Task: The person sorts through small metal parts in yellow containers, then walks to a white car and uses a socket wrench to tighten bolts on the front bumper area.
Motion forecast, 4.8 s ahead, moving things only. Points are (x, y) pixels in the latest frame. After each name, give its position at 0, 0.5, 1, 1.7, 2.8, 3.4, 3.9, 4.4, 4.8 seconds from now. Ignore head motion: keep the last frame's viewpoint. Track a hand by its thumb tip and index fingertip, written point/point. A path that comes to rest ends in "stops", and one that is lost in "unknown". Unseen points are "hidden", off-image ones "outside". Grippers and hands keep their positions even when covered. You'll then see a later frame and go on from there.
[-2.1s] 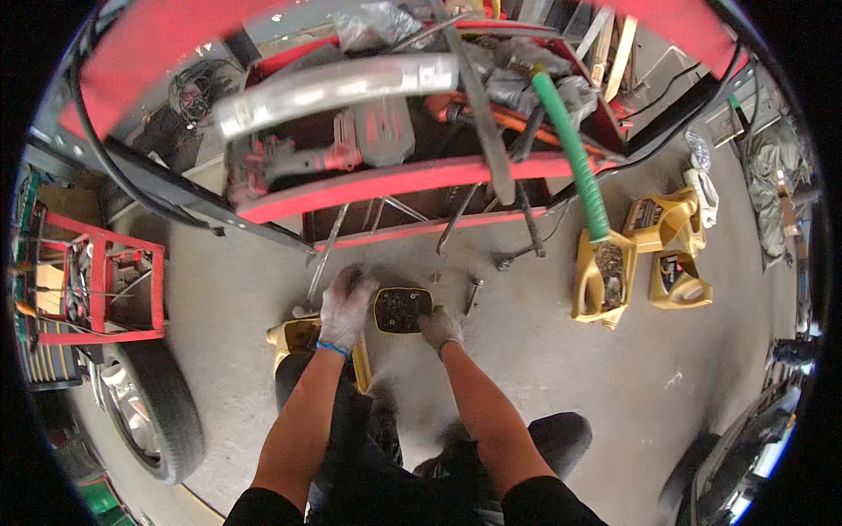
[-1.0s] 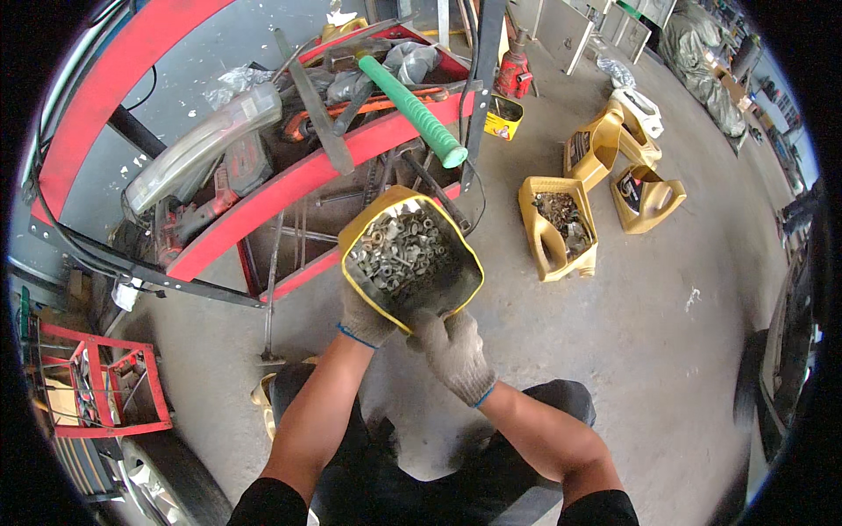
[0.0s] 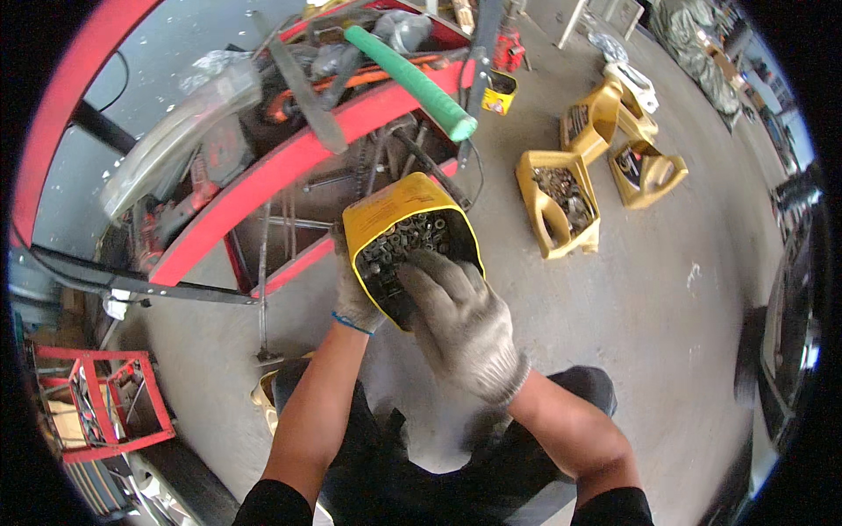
small yellow tub of nuts and washers: (412, 250) (433, 262) (436, 259) (458, 280) (451, 279) (463, 253) (437, 270) (451, 278) (457, 281)
left hand: (351, 234)/(391, 215) (378, 238)/(421, 222) (366, 231)/(418, 217) (379, 244)/(438, 242) (399, 261)/(430, 256) (350, 249)/(425, 234) (357, 227)/(416, 220) (375, 231)/(424, 233) (383, 233)/(439, 234)
right hand: (424, 312)/(411, 267) (425, 325)/(422, 290) (427, 333)/(427, 315) (427, 305)/(423, 278) (413, 335)/(419, 311) (408, 304)/(422, 291) (403, 361)/(401, 319) (404, 337)/(407, 287) (424, 315)/(462, 280)

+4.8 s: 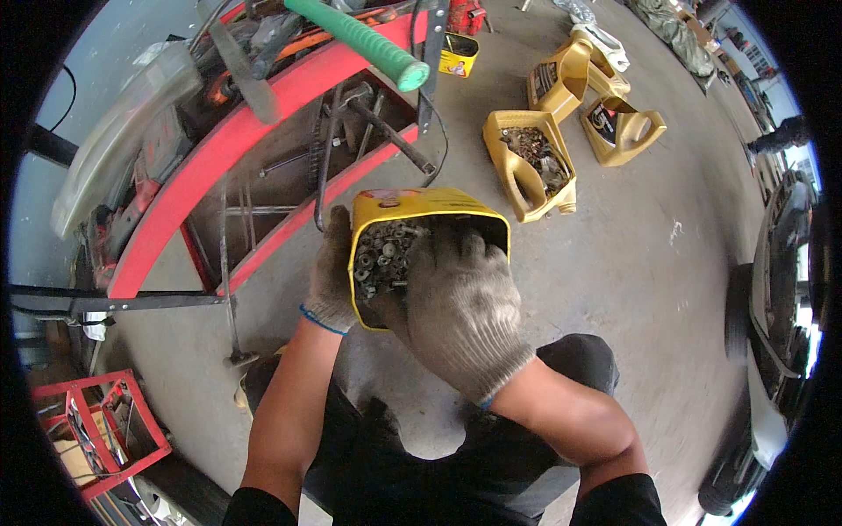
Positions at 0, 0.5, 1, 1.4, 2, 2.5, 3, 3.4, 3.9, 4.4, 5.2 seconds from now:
small yellow tub of nuts and washers: (424, 254) (426, 250) (417, 234) (402, 244) (397, 251) (407, 262) (389, 260) (395, 263) (409, 267) (400, 271) (415, 274)
left hand: (335, 209)/(398, 204) (342, 210)/(391, 206) (302, 237)/(372, 219) (311, 234)/(369, 214) (299, 230)/(379, 206) (307, 249)/(385, 218) (295, 229)/(364, 206) (300, 224)/(373, 206) (306, 231)/(391, 214) (305, 230)/(384, 214) (335, 234)/(400, 226)
right hand: (388, 297)/(428, 253) (386, 332)/(389, 304) (354, 290)/(356, 254) (334, 318)/(344, 252) (348, 344)/(379, 253) (343, 345)/(375, 239) (358, 378)/(375, 322) (362, 383)/(370, 321) (372, 369)/(386, 258) (368, 400)/(371, 343) (363, 385)/(371, 287)

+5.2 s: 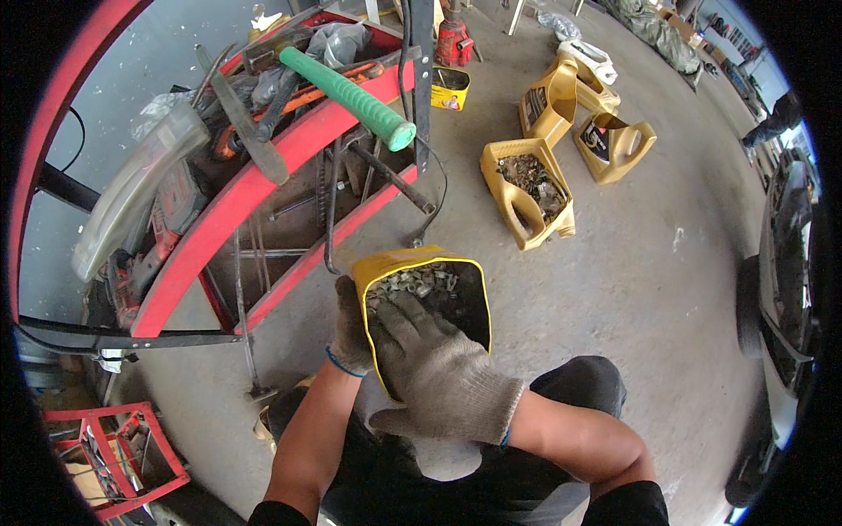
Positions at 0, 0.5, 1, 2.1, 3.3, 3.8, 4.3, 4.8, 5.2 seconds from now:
small yellow tub of nuts and washers: (422, 310) (402, 302) (400, 304) (378, 308) (368, 367) stops
cut-open gold oil jug filled with bolts: (528, 192) (528, 192) (528, 192) (528, 192) (528, 192) (531, 190) (502, 256) (469, 306) (469, 306)
left hand: (347, 276)/(405, 267) (307, 273)/(386, 249) (308, 272)/(383, 247) (291, 264)/(348, 250) (348, 250)/(354, 252) (400, 279)/(394, 276) (432, 286)/(421, 284) (444, 279)/(435, 278) (454, 279)/(440, 274)
right hand: (378, 413)/(381, 326) (394, 441)/(382, 371) (395, 440)/(384, 378) (427, 328)/(437, 316) (404, 362)/(408, 350) (528, 225)/(546, 206) (473, 321)/(477, 296) (481, 352)/(479, 343) (471, 338)/(471, 323)

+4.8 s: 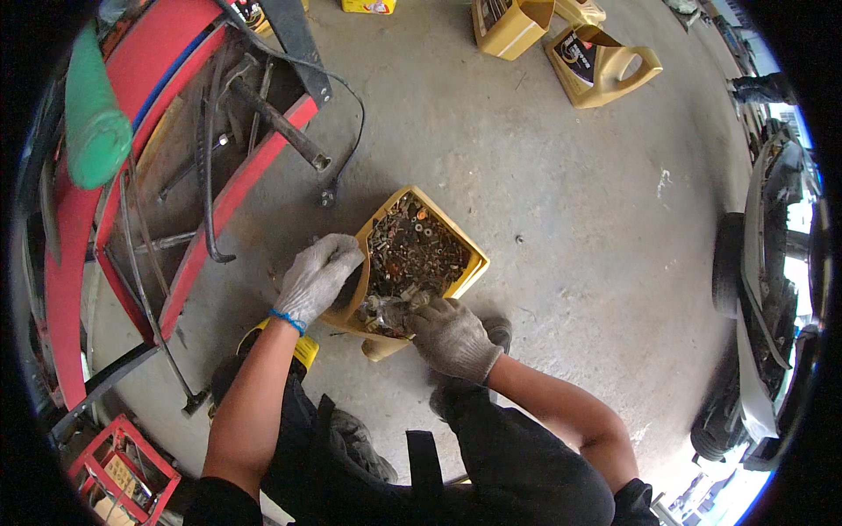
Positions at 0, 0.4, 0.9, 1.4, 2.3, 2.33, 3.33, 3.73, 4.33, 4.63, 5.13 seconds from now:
left hand: (358, 253)/(350, 245) (370, 254)/(356, 241) (344, 258)/(336, 241) (341, 259)/(334, 244) (338, 267)/(331, 250) (339, 268)/(332, 251) stops
right hand: (418, 336)/(415, 324) (407, 314)/(405, 294) (401, 260)/(389, 228) (405, 270)/(397, 241) (395, 318)/(388, 296) (393, 319)/(387, 297) (397, 313)/(400, 297) (429, 262)/(424, 245) (410, 265)/(410, 246) (420, 300)/(420, 291) (413, 306)/(416, 300)

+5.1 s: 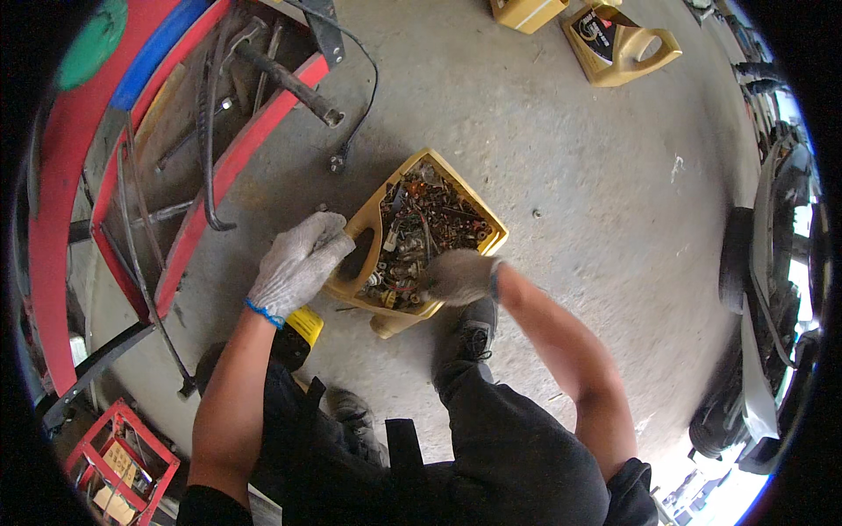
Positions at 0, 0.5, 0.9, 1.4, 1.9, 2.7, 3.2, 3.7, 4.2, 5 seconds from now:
right hand: (425, 280)/(427, 274) (442, 248)/(445, 238) (419, 306)/(423, 298) (436, 257)/(423, 243) (419, 268)/(405, 256) (417, 262)/(438, 223) (410, 281)/(432, 251) (369, 307)/(401, 263) (385, 321)/(400, 263) (412, 287)/(419, 244)

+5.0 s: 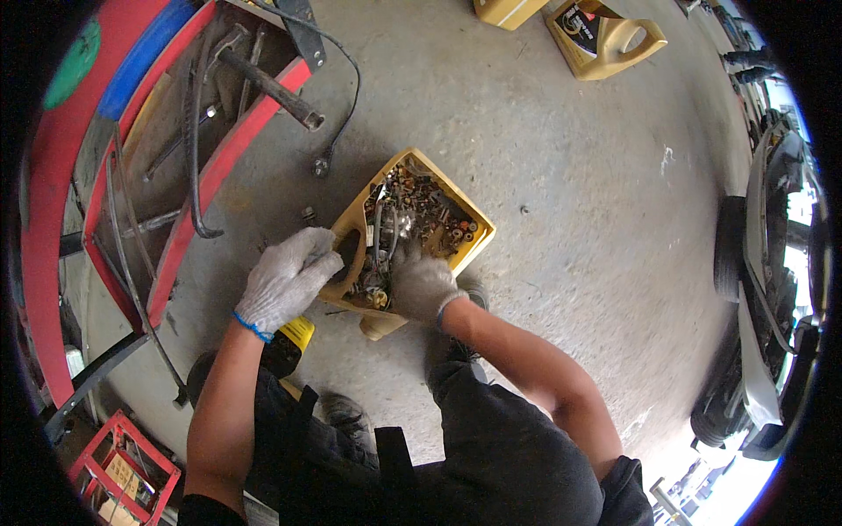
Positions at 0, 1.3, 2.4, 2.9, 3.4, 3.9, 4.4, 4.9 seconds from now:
left hand: (333, 260)/(324, 236) (332, 262)/(323, 240) (333, 262)/(323, 240) (331, 263)/(319, 240) (328, 264)/(317, 241) (312, 247)/(304, 228) (313, 262)/(305, 241) (316, 266)/(308, 243)
right hand: (402, 288)/(407, 246) (417, 250)/(432, 208) (402, 238)/(402, 207) (373, 327)/(379, 308) (372, 325)/(379, 308) (400, 329)/(406, 315) (408, 296)/(417, 276) (399, 263)/(423, 223)

